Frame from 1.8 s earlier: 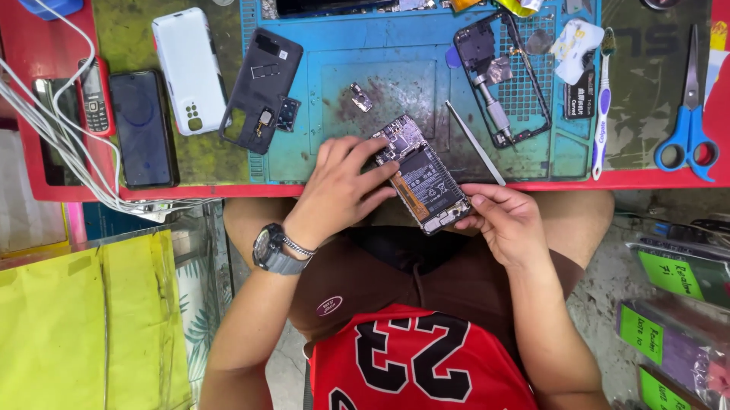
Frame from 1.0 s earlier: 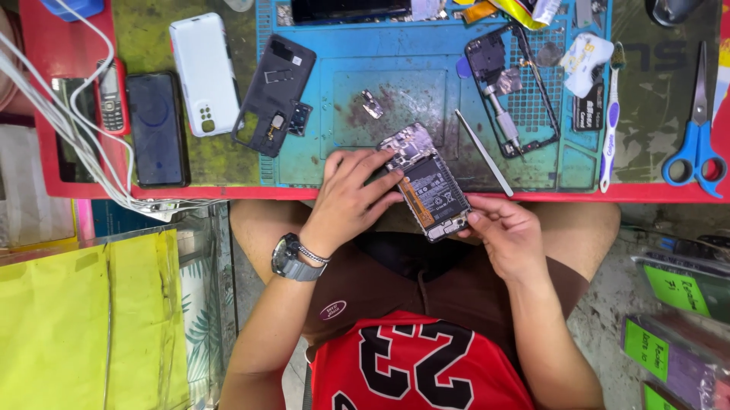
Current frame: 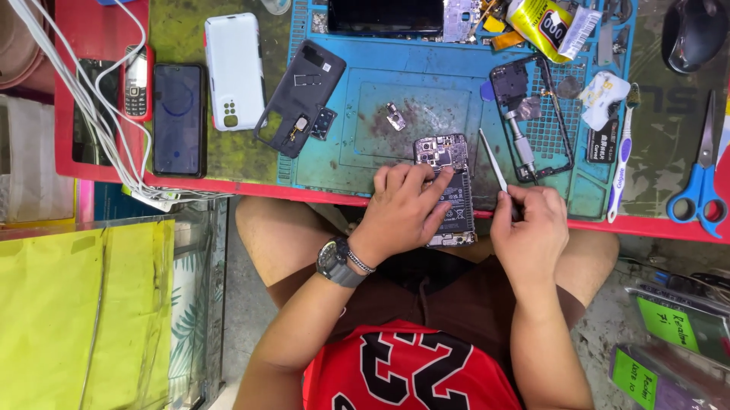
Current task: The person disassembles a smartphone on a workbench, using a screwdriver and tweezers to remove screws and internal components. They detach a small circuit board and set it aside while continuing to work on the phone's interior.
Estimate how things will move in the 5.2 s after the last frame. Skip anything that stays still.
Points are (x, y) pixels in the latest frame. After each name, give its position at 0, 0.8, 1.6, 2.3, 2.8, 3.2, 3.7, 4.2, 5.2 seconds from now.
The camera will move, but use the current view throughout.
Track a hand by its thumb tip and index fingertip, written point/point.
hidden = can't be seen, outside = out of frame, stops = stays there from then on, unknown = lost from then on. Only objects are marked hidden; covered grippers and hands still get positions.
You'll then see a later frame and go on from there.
metal tweezers: (497, 171) (508, 185) (504, 183) (511, 180) (509, 180) (503, 173) (507, 182) (508, 172) (513, 186)
right hand: (504, 193)/(510, 190) (518, 200)/(515, 190) (528, 200)/(509, 181) (539, 189)/(520, 178) (530, 190)/(514, 175) (523, 175)/(499, 170) (536, 193)/(515, 181) (535, 186)/(519, 170) (514, 192)/(528, 191)

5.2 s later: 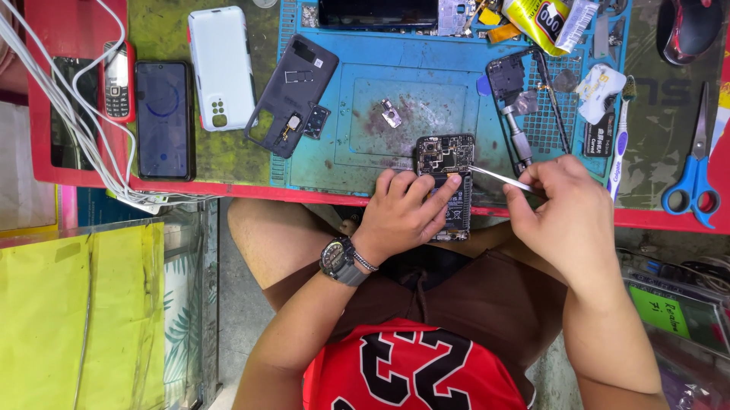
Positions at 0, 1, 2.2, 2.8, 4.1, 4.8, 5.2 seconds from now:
metal tweezers: (509, 181) (492, 175) stops
left hand: (444, 204)/(457, 178) (443, 204)/(456, 175) (439, 203)/(454, 173) (439, 203)/(455, 173) (440, 197)/(451, 178) (440, 197)/(450, 178) (431, 168)/(430, 125)
right hand: (510, 188)/(525, 187) (493, 183)/(509, 178) (489, 181)/(505, 177) (492, 178)/(509, 172) (478, 184)/(497, 183) (476, 181)/(494, 182) (492, 183)/(504, 180)

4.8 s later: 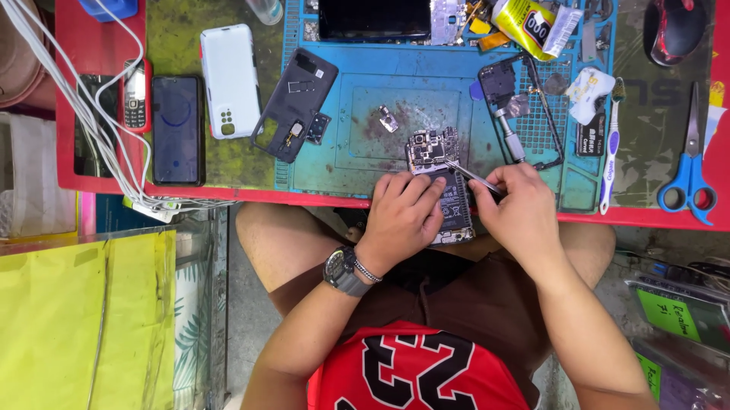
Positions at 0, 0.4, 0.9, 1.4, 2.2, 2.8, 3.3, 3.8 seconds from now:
opened smartphone body with battery: (441, 191) (443, 193) (439, 193) (439, 189) (441, 188) (435, 155) stops
metal tweezers: (479, 180) (484, 179) (485, 224) (491, 224) (491, 236) (496, 246) hidden hidden
small phone circuit board: (432, 149) (436, 148) (424, 136) (352, 132) (353, 134) (352, 132) (357, 131) (362, 133)
left hand: (436, 199)/(445, 182) (428, 173)/(425, 131) (426, 159)/(409, 123) (331, 150)/(372, 132) (333, 148)/(373, 134) (335, 144)/(371, 137) (336, 146)/(377, 134) (347, 152)/(378, 135)
right hand: (473, 185)/(490, 186) (487, 186)/(500, 183) (455, 228)/(450, 230) (457, 228)/(451, 227) (453, 241)/(452, 240) (466, 232)/(453, 270) unknown

